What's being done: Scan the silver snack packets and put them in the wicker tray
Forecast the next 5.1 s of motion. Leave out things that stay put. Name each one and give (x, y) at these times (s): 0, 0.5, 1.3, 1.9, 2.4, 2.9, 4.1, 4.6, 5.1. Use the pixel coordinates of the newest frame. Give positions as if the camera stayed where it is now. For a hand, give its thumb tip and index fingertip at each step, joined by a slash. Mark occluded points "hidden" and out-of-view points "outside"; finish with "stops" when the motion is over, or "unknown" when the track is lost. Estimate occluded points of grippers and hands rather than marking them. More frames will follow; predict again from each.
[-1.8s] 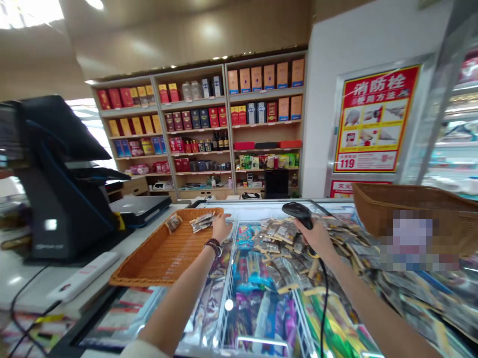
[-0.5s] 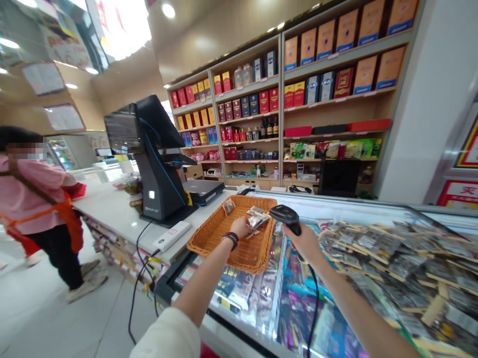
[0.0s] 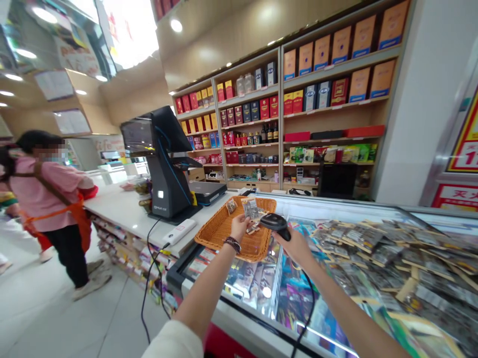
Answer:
black handheld barcode scanner: (277, 225) (281, 225) (381, 225) (448, 232) (315, 212) (277, 226) (275, 232) (335, 221) (331, 218)
silver snack packet: (250, 209) (250, 204) (322, 207) hidden hidden hidden hidden hidden hidden
silver snack packet: hidden (253, 224) (253, 224) (253, 224) (253, 224) hidden (245, 211) (270, 204) (384, 217)
left hand: (253, 217)/(252, 216) (251, 213)/(252, 210) (314, 213)/(311, 216) (317, 214)/(318, 204) (247, 219)/(244, 214) unknown
right hand: (273, 231)/(278, 239) (278, 234)/(281, 241) (373, 231)/(380, 244) (435, 238)/(444, 253) (312, 219)/(315, 227) (274, 231)/(277, 237) (273, 239)/(274, 239) (332, 226)/(335, 236) unknown

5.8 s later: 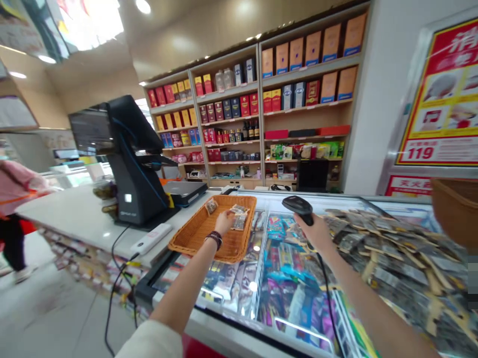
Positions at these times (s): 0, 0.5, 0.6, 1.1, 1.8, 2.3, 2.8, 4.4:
black handheld barcode scanner: (300, 209) (258, 223) (258, 223) (257, 225) (259, 224) (343, 217) (421, 225) (267, 215)
silver snack packet: (239, 222) (239, 221) (238, 219) (233, 204) (233, 204) (279, 199) (350, 214) hidden
left hand: (236, 219)/(235, 213) (238, 227)/(235, 223) (239, 227)/(236, 225) (234, 211)/(230, 211) (233, 213)/(230, 212) (276, 203)/(273, 206) (343, 210)/(338, 210) unknown
right hand: (295, 215)/(300, 224) (255, 229)/(259, 234) (255, 230)/(259, 235) (254, 232)/(257, 235) (256, 232)/(259, 236) (336, 222)/(343, 235) (409, 230)/(419, 248) (263, 220)/(267, 229)

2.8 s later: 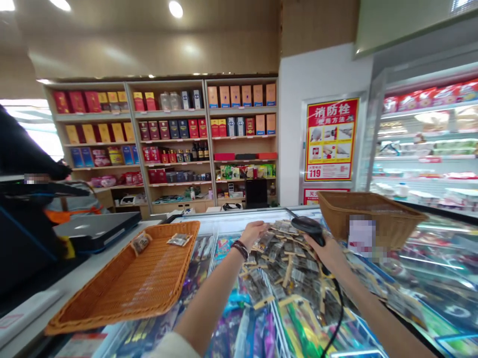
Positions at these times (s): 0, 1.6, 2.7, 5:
black handheld barcode scanner: (310, 229) (207, 243) (199, 260) (198, 237)
silver snack packet: (178, 240) hidden (167, 239) hidden
right hand: (305, 234)/(312, 246) (201, 250)/(207, 259) (195, 270)/(201, 277) (192, 243)/(199, 252)

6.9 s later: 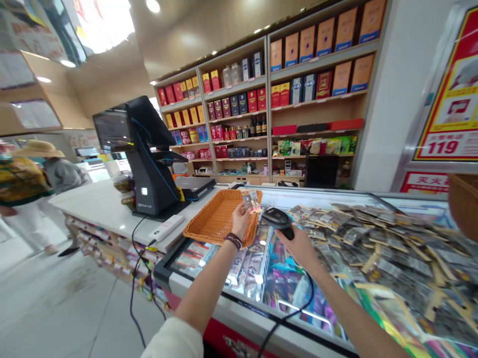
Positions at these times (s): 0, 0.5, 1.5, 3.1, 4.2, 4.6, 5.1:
black handheld barcode scanner: (279, 221) (298, 215) (352, 230) hidden (296, 223) (289, 221) (282, 219)
left hand: (254, 206)/(250, 203) (260, 205)/(255, 201) (302, 208)/(296, 211) unknown
right hand: (276, 229)/(279, 236) (294, 223)/(299, 231) (344, 236)/(350, 251) (317, 228)/(307, 221) unknown

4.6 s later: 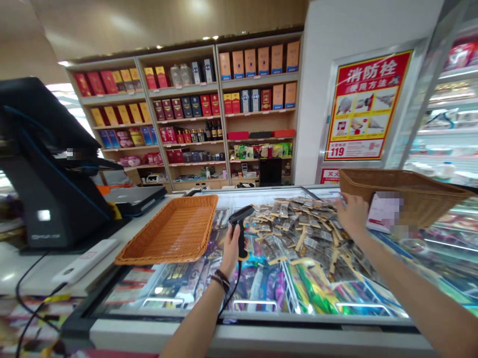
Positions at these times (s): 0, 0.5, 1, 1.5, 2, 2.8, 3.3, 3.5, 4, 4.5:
black handheld barcode scanner: (240, 221) (233, 220) (231, 221) (235, 221) (237, 221) (249, 221) (249, 220) (250, 220) (237, 212) (160, 211)
silver snack packet: hidden hidden hidden (264, 221) (257, 228) (270, 213) (268, 213) (268, 214) (261, 207) (200, 213)
left hand: (239, 224)/(243, 229) (233, 222)/(237, 226) (232, 224)/(235, 228) (235, 226)/(239, 230) (238, 226)/(240, 230) (253, 230)/(249, 235) (250, 231)/(247, 235) (251, 231)/(248, 234) (239, 223)/(236, 226) (165, 219)/(162, 223)
right hand: (337, 198)/(340, 195) (274, 214)/(281, 206) (264, 211)/(270, 213) (268, 216)/(276, 212) (260, 228)/(261, 229) (267, 216)/(267, 217) (267, 216)/(266, 218) (266, 216)/(266, 218) (258, 209)/(259, 212) (206, 208)/(206, 211)

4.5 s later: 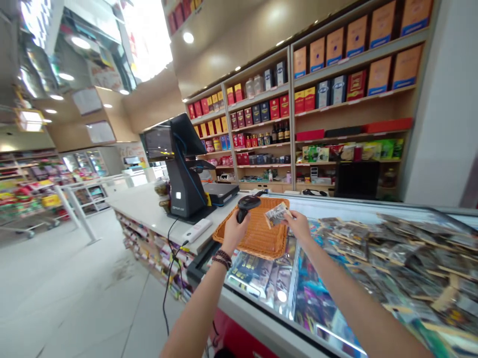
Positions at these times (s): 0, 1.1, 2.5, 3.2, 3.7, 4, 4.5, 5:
black handheld barcode scanner: (246, 206) (318, 216) (324, 227) (260, 198) (240, 210) (253, 207) (313, 213) (323, 231)
silver snack packet: (276, 215) (260, 227) stops
silver snack packet: hidden (360, 235) (351, 228) (290, 207) (267, 215) stops
left hand: (251, 213)/(247, 217) (325, 223)/(316, 230) (330, 236)/(323, 244) (265, 203)/(260, 213) (245, 212)/(241, 219) (259, 211)/(253, 219) (321, 219)/(311, 229) (332, 238)/(323, 248)
right hand: (282, 211)/(281, 214) (368, 232)/(368, 238) (360, 236)/(358, 241) (297, 209)/(296, 211) (288, 218)/(285, 209) (311, 225)/(308, 218) (384, 242)/(379, 232) (364, 243)/(378, 238)

